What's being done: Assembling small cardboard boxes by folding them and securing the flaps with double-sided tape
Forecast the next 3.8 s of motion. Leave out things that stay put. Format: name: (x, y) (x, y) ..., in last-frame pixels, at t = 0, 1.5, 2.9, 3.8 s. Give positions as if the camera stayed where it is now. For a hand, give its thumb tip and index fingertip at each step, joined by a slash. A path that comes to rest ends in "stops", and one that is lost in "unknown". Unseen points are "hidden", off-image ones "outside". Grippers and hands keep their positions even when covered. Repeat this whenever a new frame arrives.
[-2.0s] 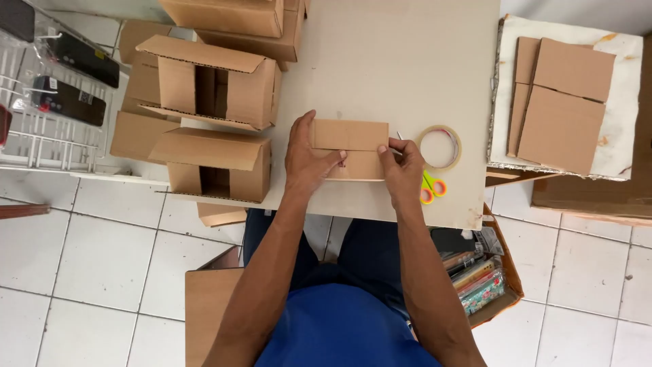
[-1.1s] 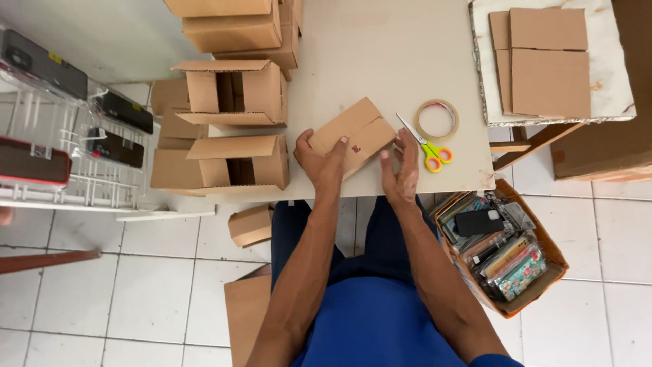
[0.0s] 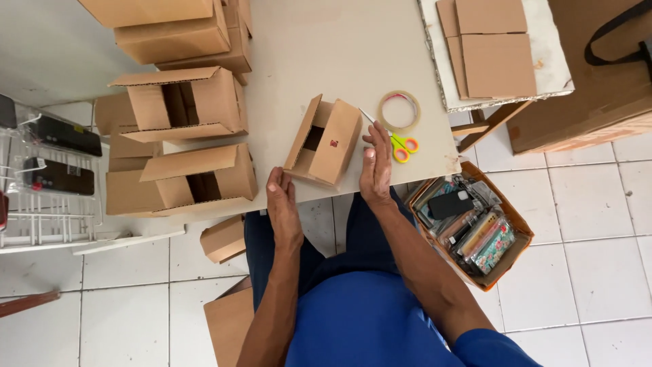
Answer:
roll of double-sided tape: (398, 111) (398, 111) (398, 111) (400, 126)
right hand: (370, 149)/(370, 127) (410, 127)/(408, 118) (404, 133)/(401, 124) (402, 155)/(400, 142)

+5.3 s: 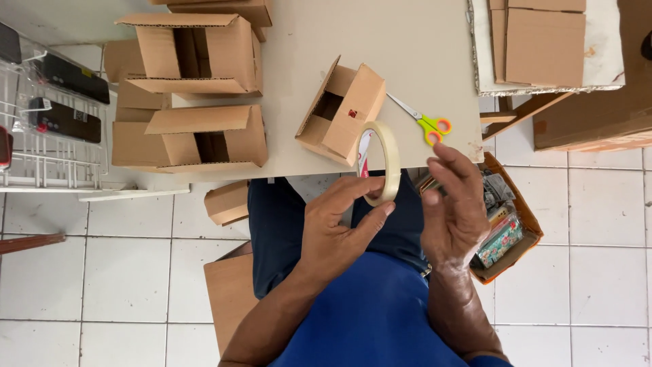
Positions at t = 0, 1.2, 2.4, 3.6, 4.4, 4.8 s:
roll of double-sided tape: (378, 163) (362, 208) (352, 219) (341, 215) (335, 217) (336, 218)
yellow and orange scissors: (424, 120) (424, 120) (424, 120) (420, 113) (432, 114) (418, 198)
left hand: (393, 207)/(383, 179) (388, 219)/(377, 170) (373, 235)/(370, 187) (355, 230)/(345, 177) (351, 225)/(340, 175) (352, 221)/(343, 177)
right hand: (427, 188)/(427, 166) (374, 187)/(373, 188) (372, 184)/(370, 185) (433, 125)/(425, 116) (445, 132)/(443, 116) (439, 217)/(416, 191)

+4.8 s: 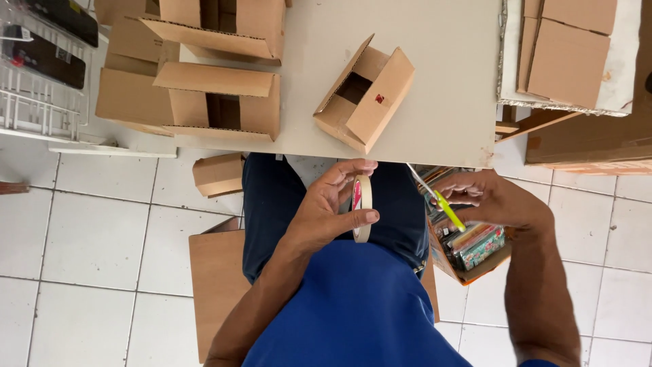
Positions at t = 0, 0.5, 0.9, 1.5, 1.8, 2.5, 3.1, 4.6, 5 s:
roll of double-sided tape: (362, 208) (362, 211) (365, 216) (363, 216) (363, 217) (363, 218) (363, 219) (456, 137) (455, 96)
yellow and orange scissors: (437, 198) (433, 202) (428, 198) (419, 194) (415, 194) (442, 123) stops
left hand: (376, 213)/(372, 166) (376, 218)/(372, 169) (379, 220)/(378, 171) (381, 226)/(377, 171) (381, 226)/(378, 174) (385, 231)/(382, 175) (387, 230)/(386, 176) (377, 131)/(331, 71) (378, 109)/(340, 66)
right hand: (452, 219)/(430, 190) (455, 219)/(428, 198) (453, 213)/(423, 193) (440, 215)/(416, 189) (434, 212)/(412, 192) (451, 139)/(456, 136) (385, 178)/(379, 169) (437, 163)/(466, 153) (444, 112)/(473, 89)

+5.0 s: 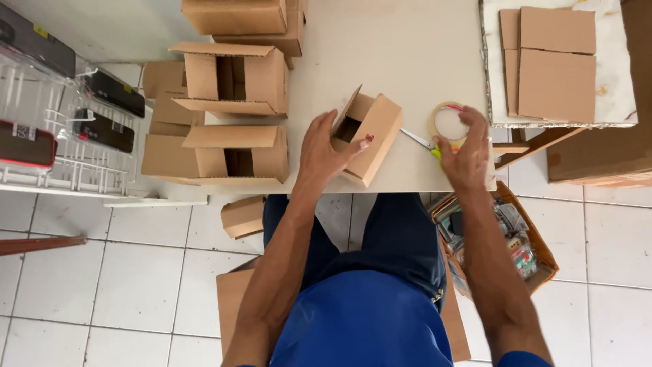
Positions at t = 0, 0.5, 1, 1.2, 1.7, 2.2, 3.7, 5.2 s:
small cardboard box with red mark: (362, 137) (348, 146) (355, 139) (359, 130) (358, 120) (355, 119) (352, 133) (349, 133)
left hand: (369, 145)/(335, 112) (352, 158)/(324, 127) (363, 151)/(349, 128) (364, 138)/(355, 121) (364, 125)/(359, 106) (358, 125)/(360, 105) (344, 129)/(355, 117) (353, 124)/(356, 112)
right hand: (438, 140)/(458, 117) (384, 143)/(394, 127) (376, 124)/(397, 103) (370, 119)/(394, 91) (371, 107)/(387, 73) (378, 74)/(373, 76) (374, 93)/(368, 95) (368, 91)/(365, 95)

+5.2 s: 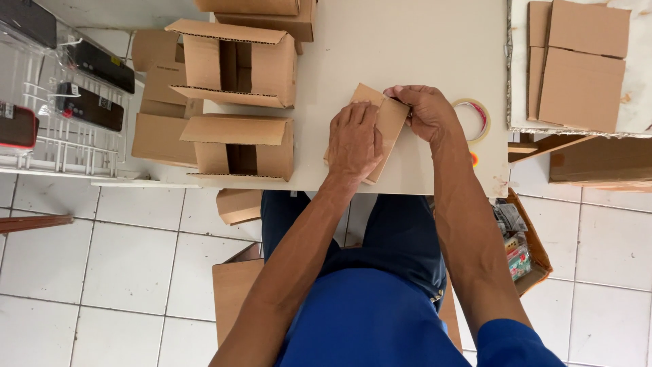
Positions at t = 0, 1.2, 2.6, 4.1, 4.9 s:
small cardboard box with red mark: (368, 134) (368, 133) (370, 133) (372, 124) (380, 121)
left hand: (373, 125)/(378, 111) (379, 132)/(386, 102) (383, 133)/(383, 103) (407, 161)/(408, 126) (416, 128)/(415, 122)
right hand: (392, 89)/(388, 93) (384, 85)/(386, 91) (400, 146)/(403, 133) (441, 167)/(443, 159) (477, 158)/(473, 150)

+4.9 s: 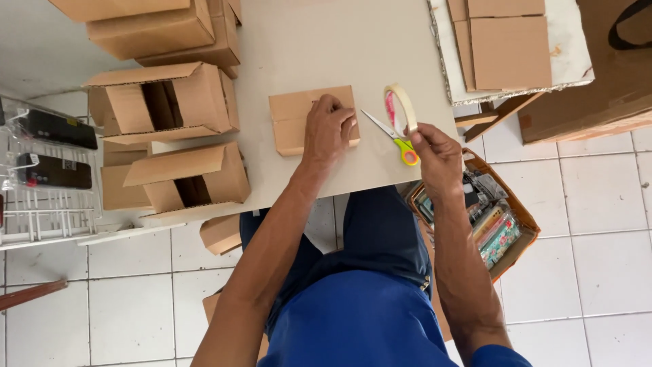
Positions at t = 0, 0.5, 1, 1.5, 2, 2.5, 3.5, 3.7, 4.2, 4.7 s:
roll of double-sided tape: (400, 110) (394, 124) (398, 131) (413, 135) (382, 137) (374, 135) (375, 135) (379, 132) (387, 125) (389, 107)
left hand: (355, 117)/(354, 112) (354, 119)/(359, 113) (352, 117)/(359, 109) (354, 121)/(359, 112) (351, 111)/(361, 108) (358, 119)/(364, 111) (357, 107)/(357, 110) (356, 108)/(355, 111) (352, 106)/(352, 110) (352, 103)/(351, 107)
right hand: (413, 133)/(408, 126) (418, 144)/(409, 138) (427, 150)/(418, 141) (417, 171)/(414, 165) (397, 165)/(395, 159) (386, 162)/(383, 154) (385, 152)/(384, 146) (381, 147)/(391, 144) (379, 119)/(395, 120) (366, 99)/(385, 102)

